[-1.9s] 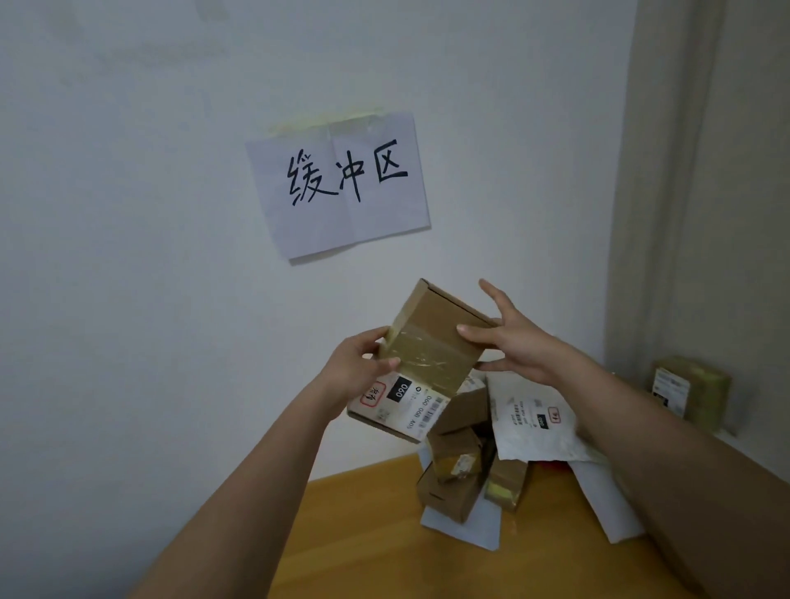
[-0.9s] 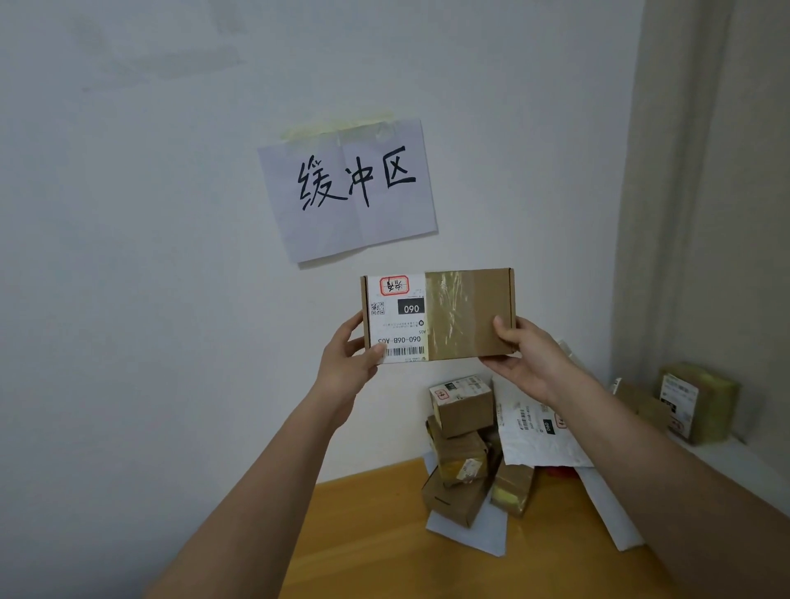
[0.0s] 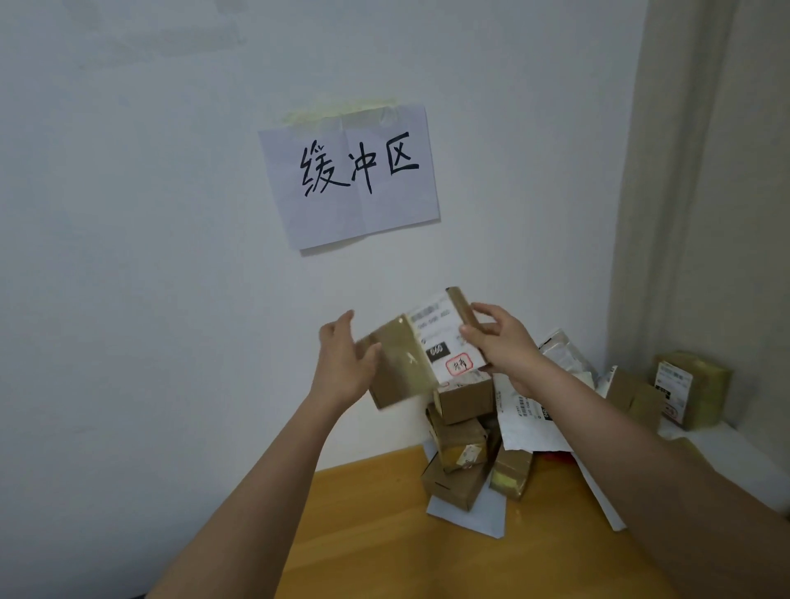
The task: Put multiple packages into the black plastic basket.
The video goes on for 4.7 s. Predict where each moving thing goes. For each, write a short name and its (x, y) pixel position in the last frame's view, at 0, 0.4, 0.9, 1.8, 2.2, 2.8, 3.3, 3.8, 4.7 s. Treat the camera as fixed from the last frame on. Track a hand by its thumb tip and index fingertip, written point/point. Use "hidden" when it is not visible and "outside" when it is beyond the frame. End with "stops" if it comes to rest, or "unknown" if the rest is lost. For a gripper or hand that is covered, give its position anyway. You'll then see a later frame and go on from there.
flat cardboard box with 060 label: (420, 350) (414, 309) (411, 299) (405, 379) (316, 512) outside outside outside outside
left hand: (378, 340)/(351, 308) (353, 340)/(342, 325) (350, 344)/(342, 322) (348, 409)/(338, 387) (253, 567)/(238, 561) outside outside outside outside
right hand: (460, 328)/(468, 304) (479, 310)/(480, 292) (482, 291)/(479, 270) (464, 359)/(459, 343) (368, 470)/(363, 459) outside outside outside outside

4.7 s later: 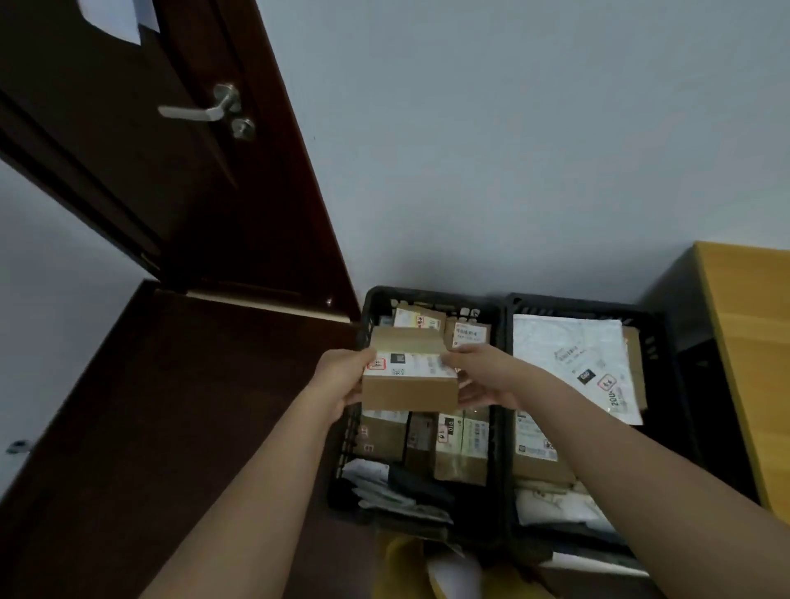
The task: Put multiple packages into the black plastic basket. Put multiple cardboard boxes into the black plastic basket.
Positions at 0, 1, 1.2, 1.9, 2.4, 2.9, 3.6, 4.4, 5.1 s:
flat cardboard box with 060 label: (410, 368) (397, 431) (405, 434) (392, 435) (389, 434) (380, 432) (388, 431) hidden hidden
left hand: (375, 351)/(379, 359) (366, 431)/(379, 431) (380, 427)/(378, 423) (371, 457)/(364, 445) (372, 467)/(378, 428) (362, 461)/(369, 425) (380, 447)/(387, 399) (785, 498)/outside outside
right hand: (440, 362)/(438, 363) (418, 443)/(423, 428) (427, 444)/(431, 429) (413, 460)/(418, 436) (402, 477)/(416, 431) (403, 472)/(401, 431) (421, 470)/(426, 412) outside unknown

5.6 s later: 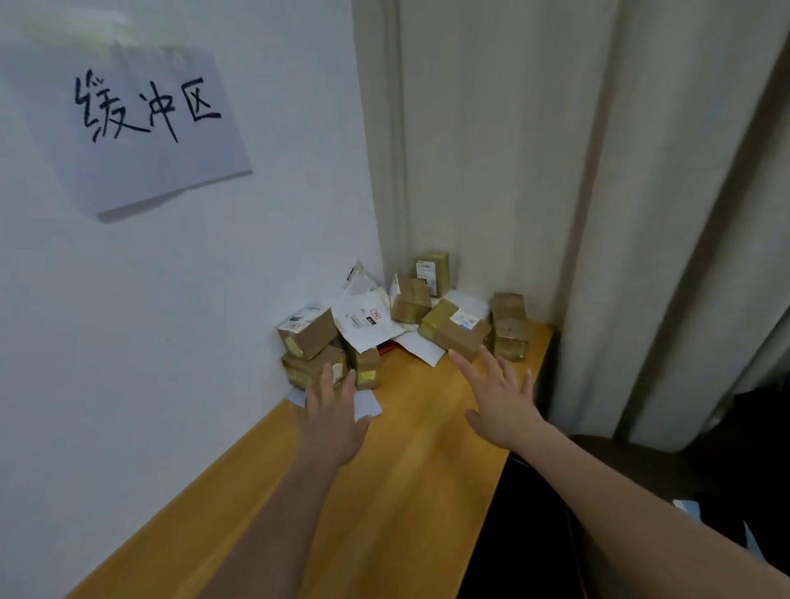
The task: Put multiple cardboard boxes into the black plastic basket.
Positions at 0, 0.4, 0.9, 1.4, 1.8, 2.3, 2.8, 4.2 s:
small cardboard box with 010 label: (307, 331) (307, 331) (307, 331) (316, 326) (313, 335) (291, 322) (279, 318) outside
left hand: (369, 410)/(349, 367) (342, 367)/(324, 340) (330, 329)/(306, 336) (303, 311)/(287, 334) (308, 329)/(306, 335) (301, 323)/(290, 324) (281, 322)/(274, 326) outside
right hand: (467, 405)/(454, 344) (417, 364)/(403, 313) (359, 324)/(346, 296) (328, 323)/(323, 302) (323, 328)/(318, 309) (315, 322)/(298, 296) (305, 316)/(295, 291) outside

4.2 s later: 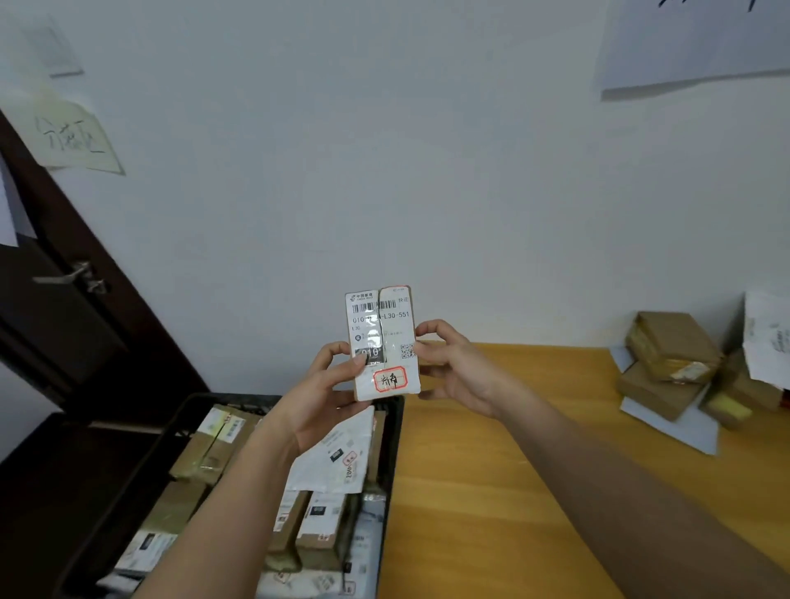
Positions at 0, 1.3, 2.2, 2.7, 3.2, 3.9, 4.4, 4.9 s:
flat cardboard box with 060 label: (162, 525) (162, 525) (162, 525) (156, 515) (164, 523) (159, 524) (156, 519) (138, 508)
small cardboard box with 010 label: (383, 342) (120, 421) (155, 478) (193, 522) (188, 523) (188, 521) (189, 520) (189, 499)
left hand: (370, 362)/(364, 353) (84, 421)/(91, 430) (120, 480)/(143, 462) (130, 532)/(155, 515) (141, 543)/(170, 510) (142, 550)/(167, 515) (151, 547)/(169, 518) (170, 469)/(175, 460)
right hand: (409, 347)/(414, 341) (108, 424)/(144, 413) (131, 471)/(183, 449) (173, 519)/(220, 499) (164, 522)/(210, 495) (163, 521)/(204, 495) (158, 522)/(207, 494) (160, 493)/(211, 476)

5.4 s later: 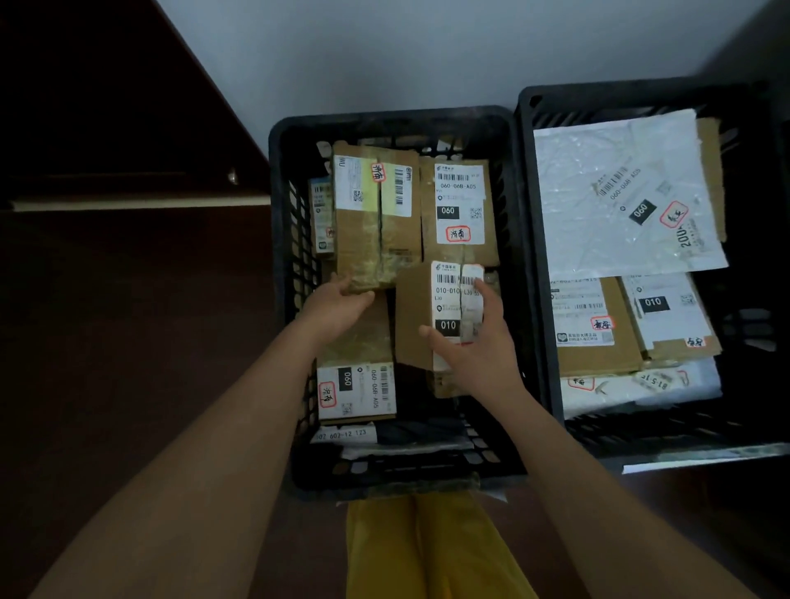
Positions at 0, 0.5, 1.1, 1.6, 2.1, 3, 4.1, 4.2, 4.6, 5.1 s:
small cardboard box with 010 label: (439, 316) (455, 356) (434, 381) (415, 347) (388, 345) (489, 202) (501, 180) stops
left hand: (373, 286)/(352, 267) (371, 404)/(375, 358) (368, 362)/(374, 369) (406, 360)/(408, 340) (372, 356)/(374, 339) (461, 266)/(464, 224) (466, 314)/(460, 216) (473, 331)/(475, 211) unknown
right hand: (422, 327)/(474, 279) (462, 381)/(485, 312) (442, 417)/(446, 334) (430, 374)/(443, 326) (400, 367)/(415, 322) (494, 260)/(503, 222) (534, 339)/(549, 242) (549, 364)/(579, 258) unknown

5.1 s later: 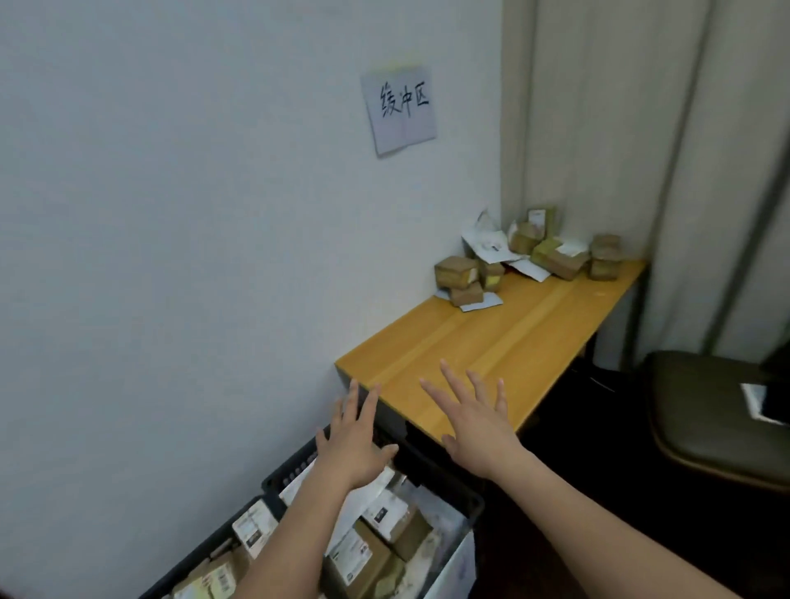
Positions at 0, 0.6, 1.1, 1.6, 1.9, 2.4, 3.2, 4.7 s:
white padded mailer: (490, 245) (490, 245) (490, 245) (490, 245) (490, 245) (494, 244) (493, 237) (486, 154)
left hand: (396, 440)/(374, 378) (597, 312)/(583, 267) (550, 235)/(535, 218) (504, 234)/(490, 228) (495, 232)/(482, 226) (492, 244)/(478, 241) (474, 205)/(458, 213) (489, 172)/(454, 173)
right hand: (444, 427)/(423, 370) (649, 304)/(645, 257) (599, 240)/(600, 213) (546, 235)/(543, 217) (523, 236)/(518, 225) (503, 249)/(503, 250) (512, 224)/(506, 218) (524, 158)/(521, 153)

